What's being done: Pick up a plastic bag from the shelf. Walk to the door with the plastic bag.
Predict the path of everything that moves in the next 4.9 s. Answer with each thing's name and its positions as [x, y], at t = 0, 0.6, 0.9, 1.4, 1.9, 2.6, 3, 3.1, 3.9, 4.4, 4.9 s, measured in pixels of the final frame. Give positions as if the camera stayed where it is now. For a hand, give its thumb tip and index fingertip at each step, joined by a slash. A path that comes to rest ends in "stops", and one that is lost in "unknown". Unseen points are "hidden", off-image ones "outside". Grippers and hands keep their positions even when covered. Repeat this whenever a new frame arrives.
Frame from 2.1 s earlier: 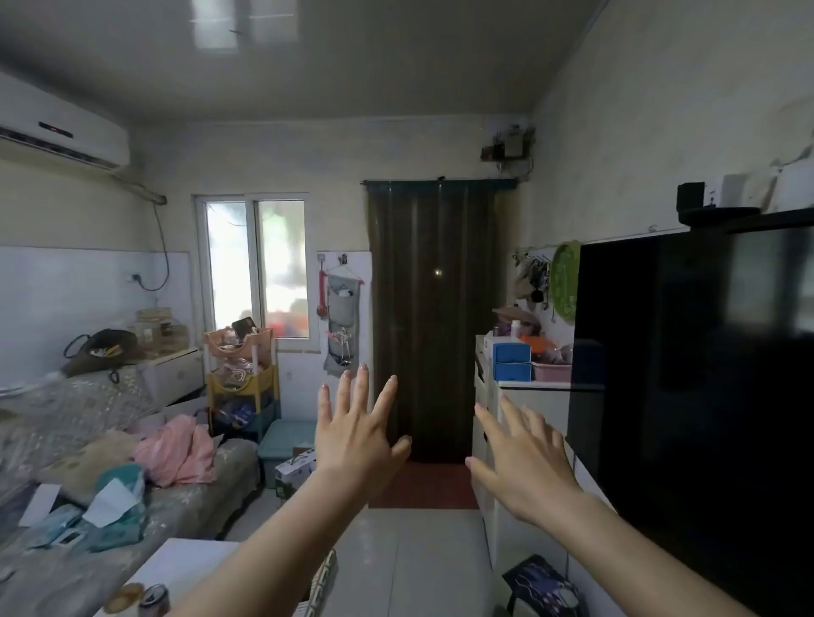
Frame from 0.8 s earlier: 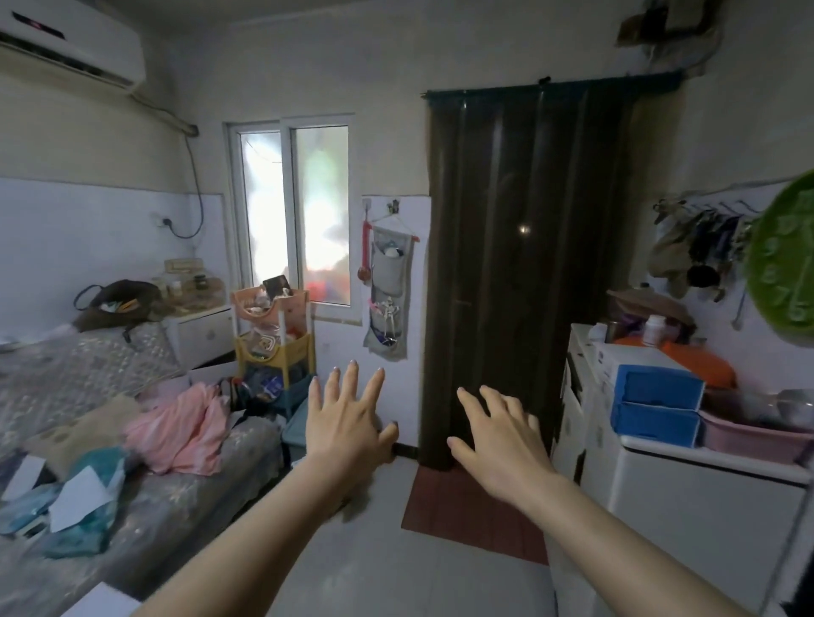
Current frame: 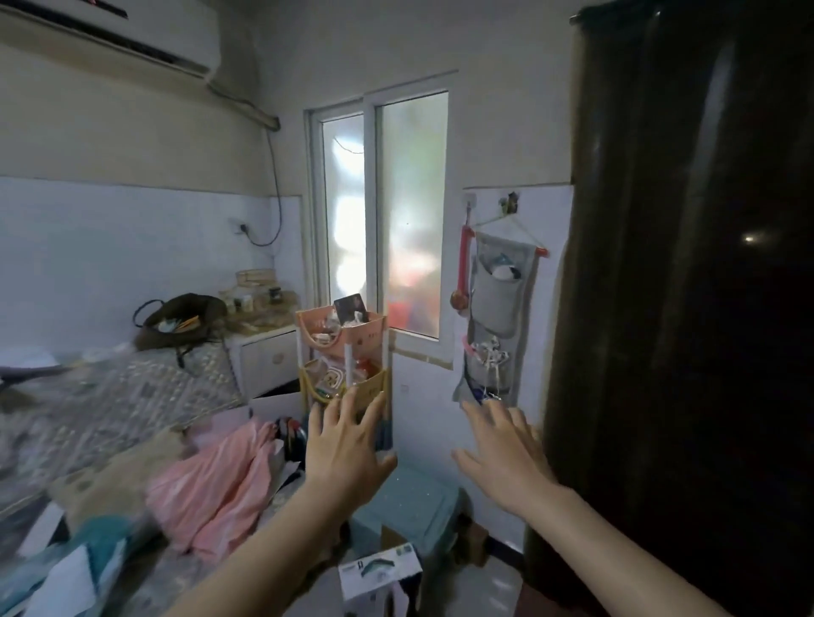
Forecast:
clear plastic bag: [352, 323] [352, 323] [352, 323] [352, 323] [352, 323] [351, 307] [387, 307] [400, 317] [405, 539] outside hidden
left hand: [402, 443]/[383, 381] [311, 354]/[301, 326] [311, 336]/[306, 315] [318, 311]/[315, 298] [348, 321]/[347, 310] [351, 300]/[355, 296] [393, 295]/[393, 296] [408, 306]/[405, 309] [462, 482]/[454, 482] unknown
right hand: [452, 443]/[461, 396] [345, 351]/[354, 331] [342, 332]/[351, 316] [345, 312]/[354, 301] [356, 318]/[366, 311] [358, 300]/[362, 300] [396, 298]/[398, 301] [406, 305]/[408, 308] [374, 548]/[365, 541] unknown

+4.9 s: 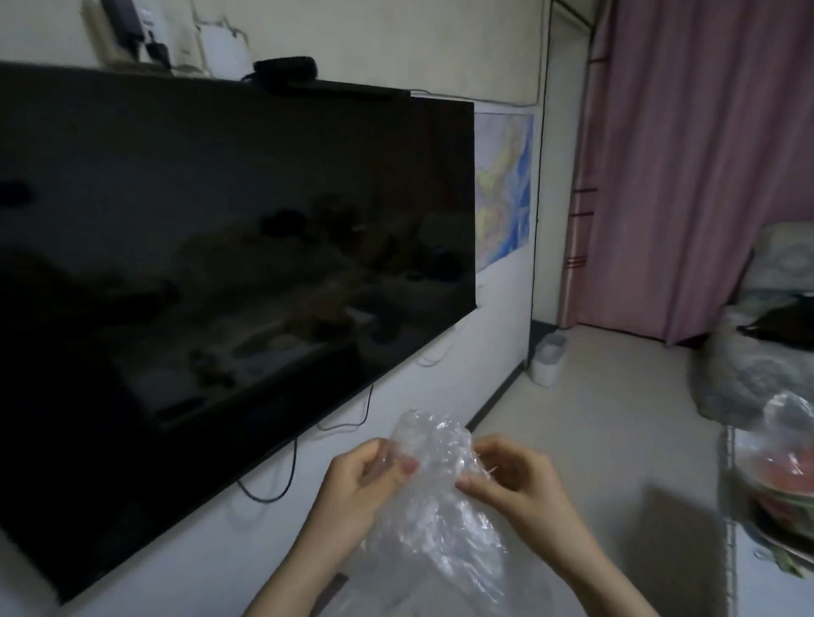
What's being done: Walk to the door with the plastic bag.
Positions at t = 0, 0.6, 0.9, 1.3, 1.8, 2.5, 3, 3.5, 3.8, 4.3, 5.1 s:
clear plastic bag: [435, 522] [481, 322] [520, 295] [580, 276] [590, 240] [604, 217] [596, 209] [586, 206] [575, 208] [572, 213] [573, 218]
left hand: [422, 457]/[418, 463] [460, 280]/[459, 293] [505, 234]/[513, 230] [568, 255]/[562, 255] [576, 219]/[576, 219] [605, 196]/[604, 193] [591, 198]/[591, 198] [587, 193]/[577, 193] [569, 194]/[568, 196] [556, 199]/[559, 201] [574, 211]/[557, 213]
right hand: [452, 482]/[457, 462] [513, 297]/[513, 299] [542, 263]/[543, 267] [595, 247]/[596, 248] [604, 229]/[609, 222] [609, 205]/[611, 197] [600, 198]/[602, 194] [580, 192]/[581, 190] [581, 192]/[569, 193] [569, 206]/[571, 205] [565, 204]/[567, 203]

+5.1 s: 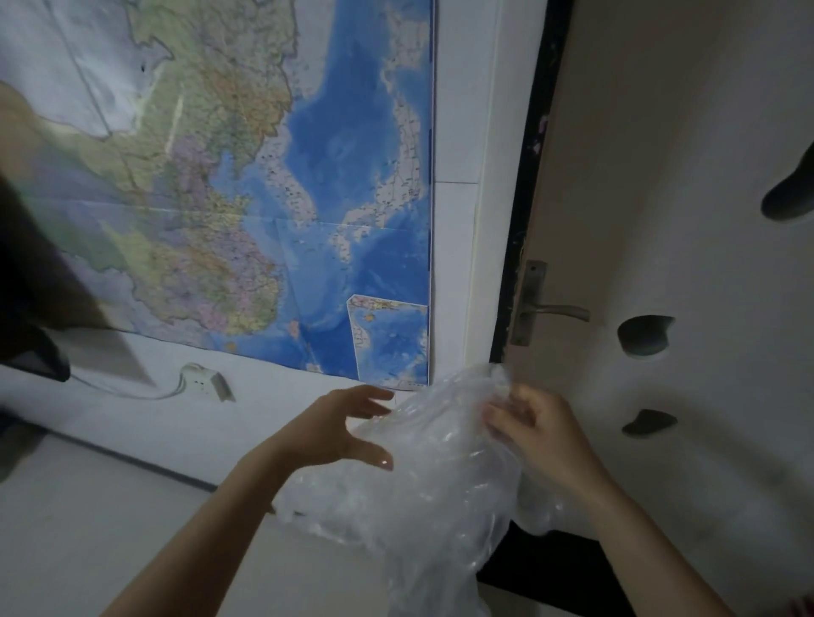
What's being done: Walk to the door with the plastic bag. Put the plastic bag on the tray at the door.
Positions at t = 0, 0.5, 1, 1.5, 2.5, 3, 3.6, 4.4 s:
clear plastic bag: [426, 483] [436, 493] [431, 495] [431, 526] outside outside outside outside
left hand: [397, 464]/[398, 402] [360, 460]/[369, 438] [401, 406]/[406, 417] [351, 432]/[355, 446] [392, 573]/[389, 572] [407, 604]/[403, 588] outside/[387, 597] [402, 598]/[397, 582]
right hand: [480, 408]/[478, 410] [520, 416]/[519, 422] [503, 488]/[518, 403] [529, 470]/[532, 471] [503, 612]/[507, 616] [472, 614]/[488, 598] outside/[463, 601] [462, 606]/[470, 588]

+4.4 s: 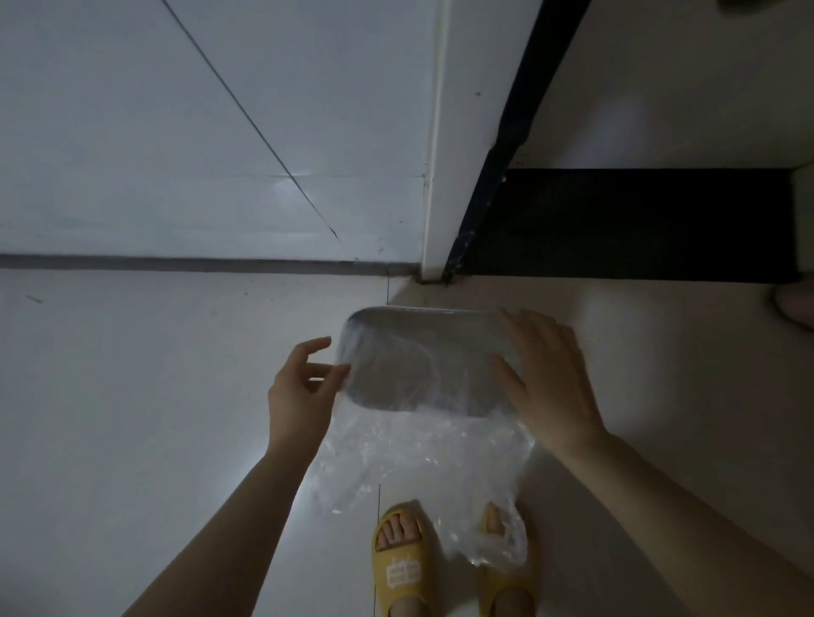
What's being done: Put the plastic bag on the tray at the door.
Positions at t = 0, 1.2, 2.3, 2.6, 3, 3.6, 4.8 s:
clear plastic bag: [426, 420] [425, 390] [428, 379] [421, 380] [387, 376] [428, 371] [431, 370]
left hand: [347, 363]/[331, 337] [357, 377]/[338, 341] [369, 427]/[366, 391] [356, 412]/[336, 390] [300, 353]/[284, 368] [324, 303]/[313, 331] [408, 286]/[398, 294]
right hand: [488, 352]/[498, 309] [497, 366]/[505, 331] [509, 429]/[515, 381] [459, 398]/[457, 347] [364, 348]/[372, 348] [388, 285]/[399, 293] [490, 359]/[482, 338]

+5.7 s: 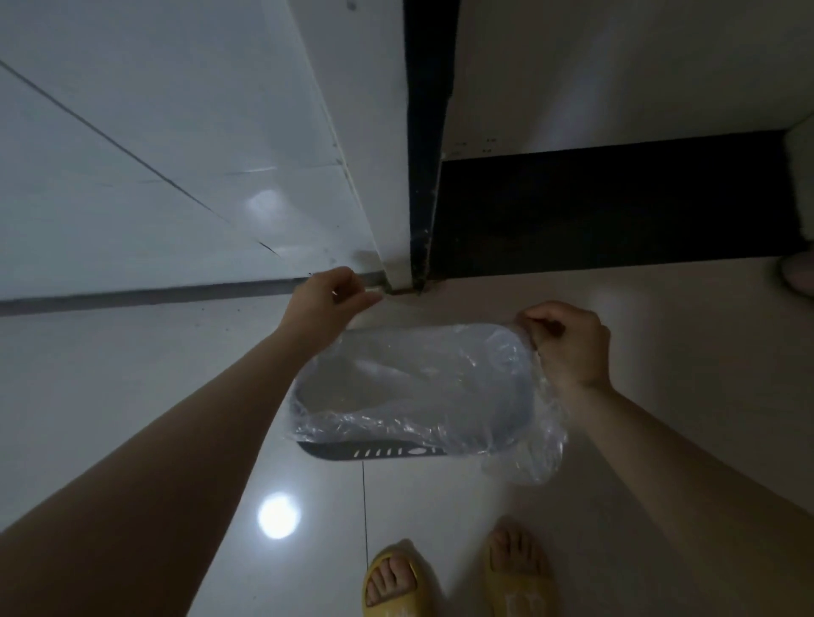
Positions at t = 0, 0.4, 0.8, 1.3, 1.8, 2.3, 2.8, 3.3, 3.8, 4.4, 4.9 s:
clear plastic bag: [426, 388] [438, 406] [455, 399] [426, 400] [398, 399] [383, 391] [387, 394] [384, 392] [373, 405] [406, 388] [395, 392]
left hand: [381, 295]/[365, 304] [511, 411]/[519, 294] [449, 461]/[478, 311] [409, 469]/[447, 314] [327, 439]/[278, 327] [267, 422]/[246, 419] [271, 421]/[273, 436] [268, 442]/[260, 429] [360, 477]/[328, 339] [349, 462]/[315, 336] [350, 466]/[313, 324]
right hand: [522, 319]/[513, 314] [505, 417]/[516, 324] [490, 461]/[523, 329] [486, 466]/[495, 333] [475, 450]/[493, 325] [336, 483]/[338, 461] [315, 469]/[337, 465] [334, 491]/[336, 481] [404, 480]/[379, 326] [472, 454]/[485, 325] [453, 465]/[455, 307]

